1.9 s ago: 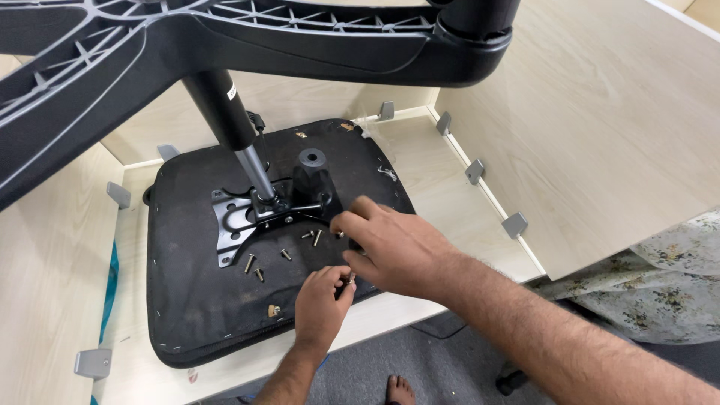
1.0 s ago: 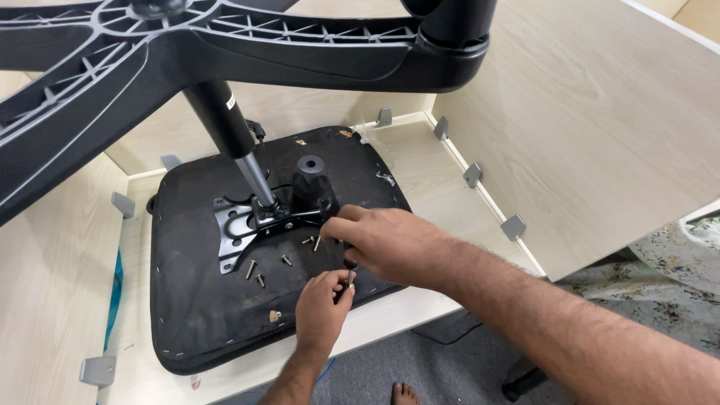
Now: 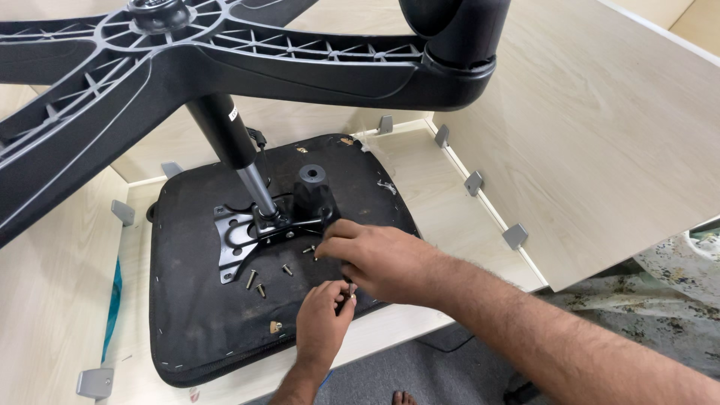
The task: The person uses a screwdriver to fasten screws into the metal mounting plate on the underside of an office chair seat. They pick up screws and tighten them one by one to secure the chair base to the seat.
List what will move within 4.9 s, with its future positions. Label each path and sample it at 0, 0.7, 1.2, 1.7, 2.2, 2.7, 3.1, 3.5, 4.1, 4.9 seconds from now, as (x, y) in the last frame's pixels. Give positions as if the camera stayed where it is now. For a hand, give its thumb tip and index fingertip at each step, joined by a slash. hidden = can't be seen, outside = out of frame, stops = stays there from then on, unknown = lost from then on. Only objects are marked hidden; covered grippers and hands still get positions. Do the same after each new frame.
right hand: (336, 276)/(322, 249) (346, 268)/(329, 241) (345, 267)/(340, 247) (340, 269)/(333, 246) (349, 268)/(327, 250) (340, 277)/(340, 245) (340, 267)/(322, 246) (342, 270)/(336, 250) (337, 272)/(329, 246) (345, 273)/(331, 244)

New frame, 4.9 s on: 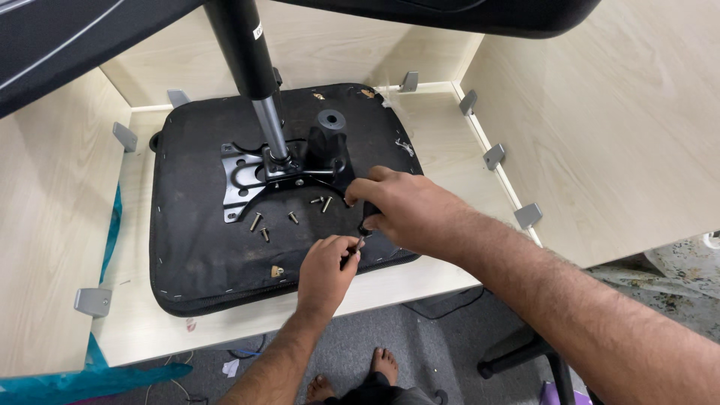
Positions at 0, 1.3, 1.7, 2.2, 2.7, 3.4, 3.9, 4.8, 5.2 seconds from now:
black-handled screwdriver: (368, 218) (377, 222) (373, 224) (370, 226) (369, 228) (361, 242) (437, 139) (555, 120) (540, 128)
long silver screw: (255, 222) (252, 221) (230, 195) (342, 257) (357, 251) (353, 255) (341, 195) (472, 157) (467, 164)
left hand: (359, 255)/(358, 245) (255, 225)/(258, 216) (234, 199)/(235, 189) (336, 259)/(354, 254) (363, 260)/(356, 256) (362, 264)/(353, 259) (341, 198)/(350, 182) (457, 164)/(461, 158) (448, 171)/(453, 166)
right hand: (358, 224)/(347, 193) (372, 226)/(356, 192) (379, 228)/(367, 194) (371, 228)/(362, 200) (372, 239)/(378, 220) (351, 237)/(368, 219) (449, 126)/(465, 130) (606, 116)/(589, 134) (587, 120)/(570, 135)

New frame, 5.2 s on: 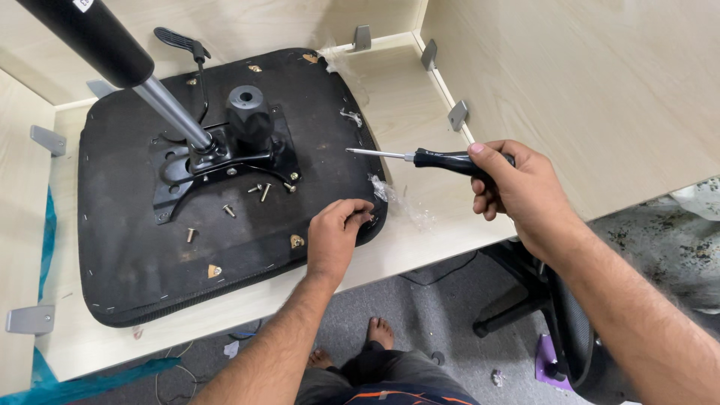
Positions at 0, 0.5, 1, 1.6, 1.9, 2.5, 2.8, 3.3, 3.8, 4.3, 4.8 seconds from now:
black-handled screwdriver: (436, 160) (419, 185) (404, 229) (385, 244) (378, 240) (373, 242) (364, 248) (355, 253) (352, 248) (348, 249) (346, 246)
long silver screw: (369, 216) (364, 238) (364, 281) (363, 283) (366, 283) (364, 282) (364, 283) (364, 282) (361, 282) stops
left hand: (365, 213)/(370, 206) (368, 244)/(366, 230) (369, 288)/(367, 278) (374, 283)/(368, 275) (369, 284)/(365, 275) (371, 286)/(367, 279) (369, 287)/(365, 280) (368, 290)/(365, 283) (369, 287)/(364, 283) (372, 288)/(365, 285) (371, 288)/(361, 290)
right hand: (477, 147)/(470, 160) (431, 181)/(449, 159) (402, 217)/(415, 199) (375, 237)/(388, 215) (366, 231)/(380, 212) (363, 240)/(374, 218) (353, 255)/(353, 223) (347, 256)/(337, 229) (345, 261)/(338, 234) (341, 257)/(316, 224) (337, 255)/(311, 222)

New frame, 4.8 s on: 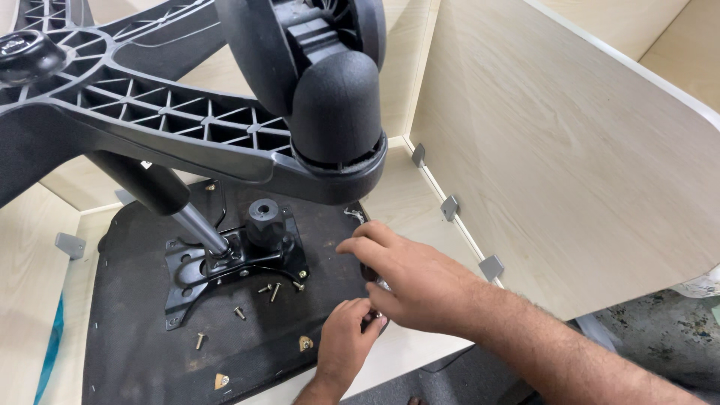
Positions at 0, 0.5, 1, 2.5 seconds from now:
right hand: (361, 285)/(338, 251) (364, 289)/(345, 246) (357, 283)/(334, 240) (343, 293)/(325, 256)

